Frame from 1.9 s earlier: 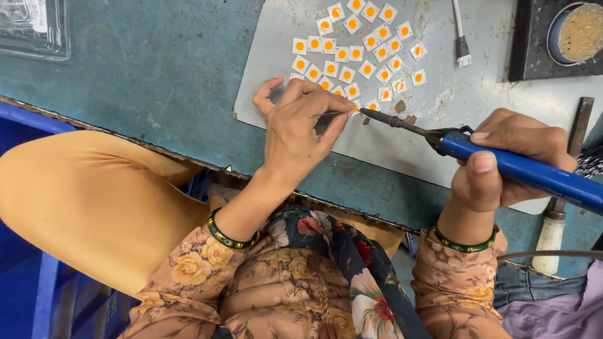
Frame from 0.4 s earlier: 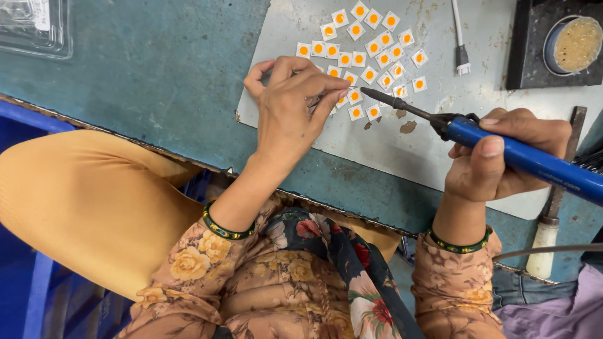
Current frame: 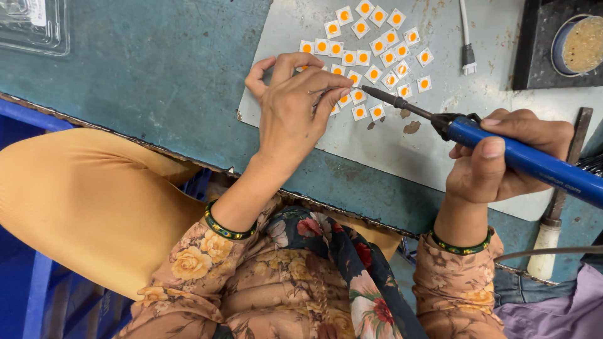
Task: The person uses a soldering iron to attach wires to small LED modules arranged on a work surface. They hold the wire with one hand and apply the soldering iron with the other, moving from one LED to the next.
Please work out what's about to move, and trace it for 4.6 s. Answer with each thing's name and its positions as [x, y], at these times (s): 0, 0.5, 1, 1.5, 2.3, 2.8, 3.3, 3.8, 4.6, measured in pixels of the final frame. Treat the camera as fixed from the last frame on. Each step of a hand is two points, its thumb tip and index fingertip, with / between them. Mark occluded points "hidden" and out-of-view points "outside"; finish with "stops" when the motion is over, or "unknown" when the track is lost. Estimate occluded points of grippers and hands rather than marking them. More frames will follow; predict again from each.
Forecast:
blue soldering iron: [485, 141] [484, 144] [485, 146] [483, 154] [481, 157] [475, 163] [484, 154] [479, 155] [475, 159]
thin solder wire: [354, 88] [353, 88] [344, 97] [347, 101] [347, 101] [347, 101] [343, 97] [349, 101] [349, 101]
left hand: [346, 89]/[345, 84] [347, 90]/[346, 84] [338, 100]/[336, 93] [337, 102]/[336, 99] unknown
right hand: [494, 139]/[513, 127] [489, 140]/[506, 125] [500, 145]/[515, 131] [482, 148]/[498, 133] [477, 151]/[496, 137] [467, 161]/[489, 142] [494, 153]/[510, 138] [484, 149]/[503, 137] [473, 159]/[498, 142]

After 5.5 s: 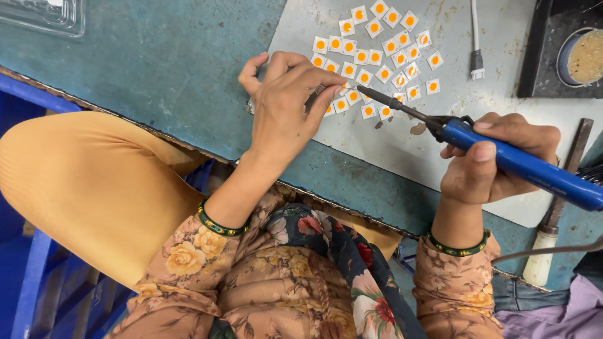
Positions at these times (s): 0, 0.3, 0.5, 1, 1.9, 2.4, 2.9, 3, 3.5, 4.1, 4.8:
blue soldering iron: [481, 147] [479, 147] [476, 147] [482, 149] [477, 160] [473, 163] [480, 161] [482, 161] stops
thin solder wire: [349, 86] [348, 86] [349, 86] [347, 83] [346, 98] [345, 99] [344, 96] [343, 95] [347, 97] [330, 93] [350, 105]
left hand: [340, 90]/[339, 83] [340, 89]/[339, 84] [341, 89]/[338, 84] [335, 86]/[336, 82] [336, 101]/[336, 94] [336, 100]/[336, 94] [335, 97]/[334, 93] [333, 97]/[334, 92] [338, 99]/[339, 95] [318, 98]/[322, 91] [341, 108]/[343, 103]
right hand: [489, 145]/[506, 129] [484, 144]/[500, 128] [479, 144]/[498, 128] [487, 150]/[506, 132] [475, 158]/[495, 140] [468, 160]/[491, 144] [484, 159]/[500, 142] [487, 159]/[502, 142] [501, 158]/[516, 144] [489, 161]/[508, 143] [493, 158]/[508, 142]

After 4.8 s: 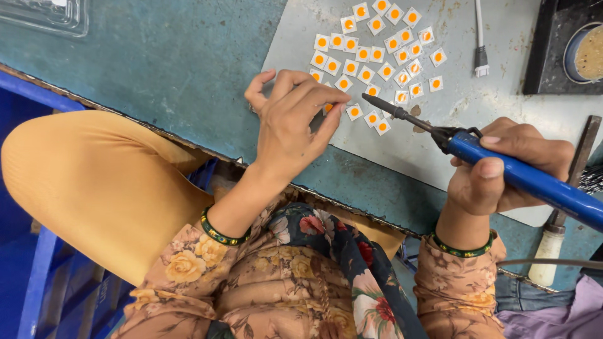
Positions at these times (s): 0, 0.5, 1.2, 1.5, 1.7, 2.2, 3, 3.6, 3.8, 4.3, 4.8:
blue soldering iron: [488, 160] [484, 165] [480, 165] [483, 164] [486, 162] [482, 161] [485, 162] [482, 171] [481, 172] [480, 172] [477, 179]
thin solder wire: [350, 104] [352, 105] [351, 104] [351, 104] [351, 103] [350, 103] [346, 103] [344, 121] stops
left hand: [340, 107]/[343, 101] [344, 107]/[344, 102] [344, 106]/[345, 101] [343, 106]/[343, 100] [343, 105]/[343, 99] [343, 105]/[342, 101] [340, 105]/[338, 101] [334, 124]/[334, 119] stops
right hand: [495, 158]/[510, 141] [492, 160]/[506, 146] [483, 161]/[504, 147] [490, 159]/[503, 146] [493, 159]/[507, 145] [484, 159]/[502, 142] [493, 160]/[508, 144] [488, 167]/[508, 154] [487, 169]/[509, 155] [484, 169]/[507, 155] [475, 177]/[505, 162]

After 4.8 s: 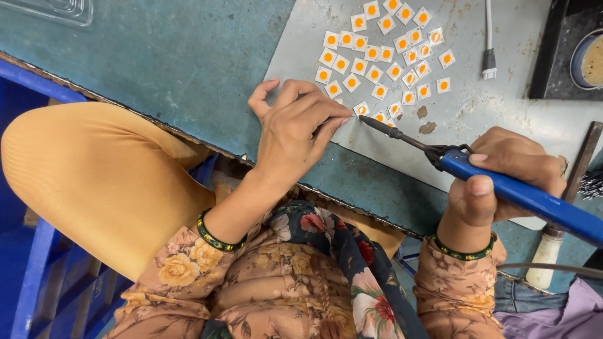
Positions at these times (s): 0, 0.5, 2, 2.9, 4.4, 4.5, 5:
blue soldering iron: [483, 178] [497, 158] [480, 136] [480, 141] [465, 121] [461, 121] [459, 121]
thin solder wire: [354, 117] [347, 103] [345, 72] [346, 87] [316, 79] stops
left hand: [343, 118]/[344, 114] [337, 103]/[338, 95] [338, 74]/[335, 71] [337, 90]/[336, 85] [306, 85]/[305, 77] [306, 86]/[306, 80] [307, 88]/[305, 83]
right hand: [482, 176]/[511, 162] [519, 157]/[533, 142] [487, 137]/[506, 120] [490, 143]/[511, 126] [483, 122]/[494, 103] [477, 118]/[488, 99] [477, 123]/[497, 102]

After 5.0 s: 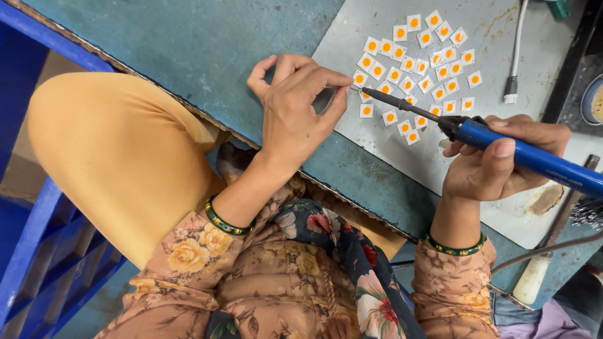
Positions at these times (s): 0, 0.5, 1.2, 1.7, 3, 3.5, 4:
blue soldering iron: [487, 140] [485, 147] [493, 157] [490, 161] [488, 165] [482, 166] [479, 174]
thin solder wire: [355, 88] [354, 88] [368, 94] [368, 96] [356, 103] stops
left hand: [346, 92]/[346, 86] [346, 92]/[346, 86] [359, 96]/[359, 94] [360, 95]/[360, 94] [346, 106]/[344, 104] stops
right hand: [509, 144]/[522, 127] [502, 146]/[517, 130] [506, 158]/[521, 142] [502, 161]/[515, 146] [498, 161]/[510, 150] [491, 164]/[508, 153] [479, 179]/[500, 159]

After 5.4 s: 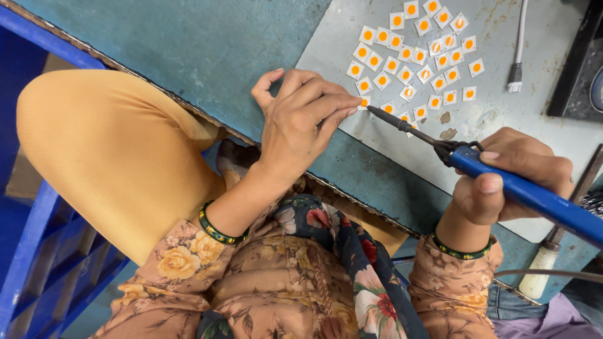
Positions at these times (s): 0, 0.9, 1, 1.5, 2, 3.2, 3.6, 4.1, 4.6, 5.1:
blue soldering iron: [489, 173] [490, 136] [489, 136] [482, 120] [469, 115] [478, 117] [505, 110] [484, 124] [482, 122] [472, 140]
thin solder wire: [362, 106] [349, 62] [350, 58] [351, 37] [353, 38] [349, 36] [352, 44] [358, 56] stops
left hand: [351, 108]/[354, 102] [337, 69]/[338, 60] [336, 64]/[337, 55] [338, 44]/[341, 33] [339, 45]/[343, 35] [337, 42]/[340, 33] [339, 47]/[340, 42] [348, 57]/[348, 51] unknown
right hand: [494, 175]/[520, 163] [494, 146]/[520, 123] [494, 145]/[519, 122] [483, 128]/[504, 109] [468, 125]/[491, 106] [481, 130]/[507, 106] [531, 123]/[545, 104] [497, 133]/[520, 110] [492, 132]/[517, 110] [467, 146]/[498, 123]

